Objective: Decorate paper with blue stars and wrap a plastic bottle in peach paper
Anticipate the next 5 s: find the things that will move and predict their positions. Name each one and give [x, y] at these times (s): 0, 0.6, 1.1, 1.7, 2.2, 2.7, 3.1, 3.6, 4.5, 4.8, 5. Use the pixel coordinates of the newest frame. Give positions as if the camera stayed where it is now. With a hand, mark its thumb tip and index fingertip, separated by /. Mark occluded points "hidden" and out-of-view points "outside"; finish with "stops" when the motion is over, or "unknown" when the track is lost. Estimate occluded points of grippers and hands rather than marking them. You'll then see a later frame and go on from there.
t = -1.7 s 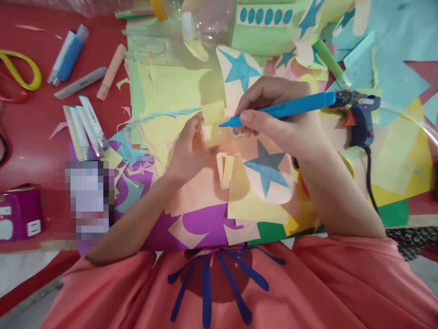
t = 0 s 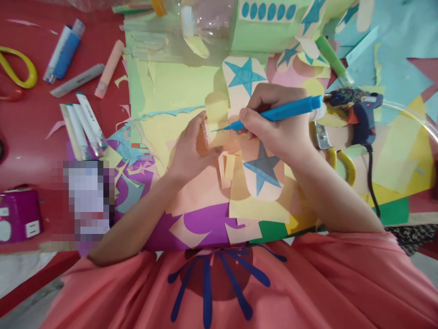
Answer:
blue marker: [275, 114] [319, 92] [267, 139] [257, 148] [252, 157] [259, 154] [259, 140] [258, 141] [260, 148] [256, 139] [257, 140]
plastic bottle airplane with peach paper star wings: [252, 119] [251, 120] [249, 110] stops
right hand: [234, 111]/[255, 126] [267, 74]/[267, 101] [234, 132]/[236, 136] [233, 139]/[235, 147] [228, 150]/[227, 156] [227, 149]/[227, 155] [229, 136]/[230, 140] [227, 136]/[227, 141] [228, 142]/[230, 151] [227, 134]/[228, 136] [228, 134]/[227, 137]

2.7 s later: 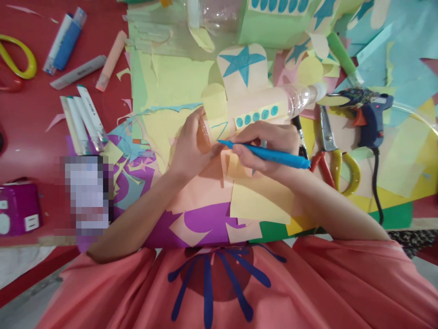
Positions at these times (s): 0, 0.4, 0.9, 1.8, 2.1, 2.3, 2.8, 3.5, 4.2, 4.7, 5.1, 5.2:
blue marker: [264, 154] [265, 139] [263, 141] [265, 148] [262, 138] [263, 139] [270, 145] [272, 149] [252, 142] [260, 145] [268, 145] [270, 145]
right hand: [231, 147]/[231, 153] [233, 134]/[235, 138] [232, 134]/[231, 139] [232, 140]/[234, 149] [231, 132]/[232, 134] [233, 132]/[231, 135] [240, 135]/[243, 146] [240, 136]/[251, 150] [226, 142]/[221, 139] [231, 140]/[229, 147] [238, 140]/[241, 149] [239, 138]/[240, 148]

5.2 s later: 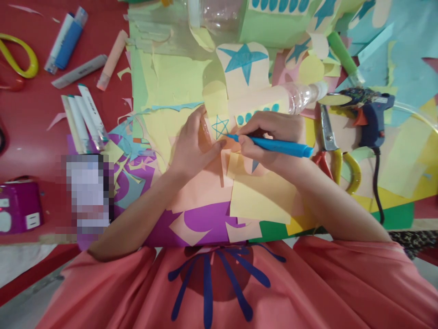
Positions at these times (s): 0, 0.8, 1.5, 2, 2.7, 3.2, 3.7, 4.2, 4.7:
blue marker: [270, 144] [269, 134] [266, 136] [268, 134] [280, 132] [272, 135] stops
right hand: [239, 137]/[240, 147] [236, 127]/[237, 132] [232, 134]/[230, 137] [235, 130]/[232, 137] [244, 124]/[244, 135] [237, 131]/[238, 138] [241, 126]/[244, 136] stops

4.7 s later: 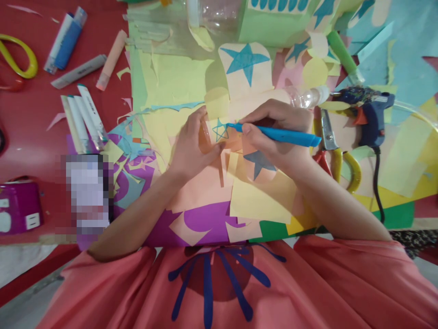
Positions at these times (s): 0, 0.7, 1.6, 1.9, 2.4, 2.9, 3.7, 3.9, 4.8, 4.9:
blue marker: [273, 134] [262, 140] [262, 141] [264, 139] [263, 141] [264, 142] [266, 142] [265, 143] [267, 142] [271, 139]
right hand: [239, 125]/[241, 136] [232, 136]/[229, 136] [231, 137]/[228, 142] [233, 134]/[230, 135] [234, 137]/[231, 143] [233, 136]/[230, 143] [235, 136]/[233, 143] [234, 139]/[233, 147] [237, 136]/[237, 145] [239, 131]/[237, 138]

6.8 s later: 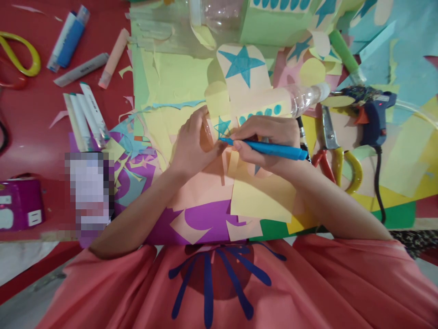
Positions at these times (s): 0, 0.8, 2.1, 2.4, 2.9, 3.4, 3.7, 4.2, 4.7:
blue marker: [264, 148] [263, 147] [269, 142] [270, 141] [270, 143] [271, 140] stops
right hand: [234, 143]/[234, 150] [235, 141]/[235, 151] [240, 136]/[240, 147] [240, 134]/[241, 146] [240, 135]/[242, 147] [240, 133]/[242, 144] [239, 134]/[244, 147] [243, 132]/[245, 143] [243, 134]/[248, 147]

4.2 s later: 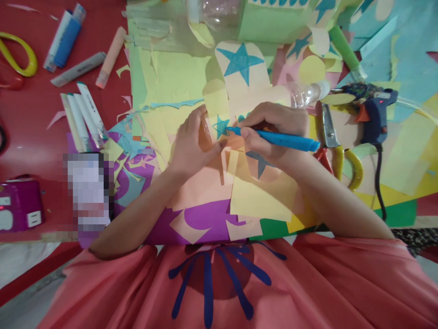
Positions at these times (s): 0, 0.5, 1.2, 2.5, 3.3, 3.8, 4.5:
blue marker: [272, 138] [273, 140] [272, 142] [258, 136] stops
right hand: [242, 131]/[244, 142] [242, 133]/[247, 146] [241, 134]/[250, 148] [229, 136]/[224, 137] stops

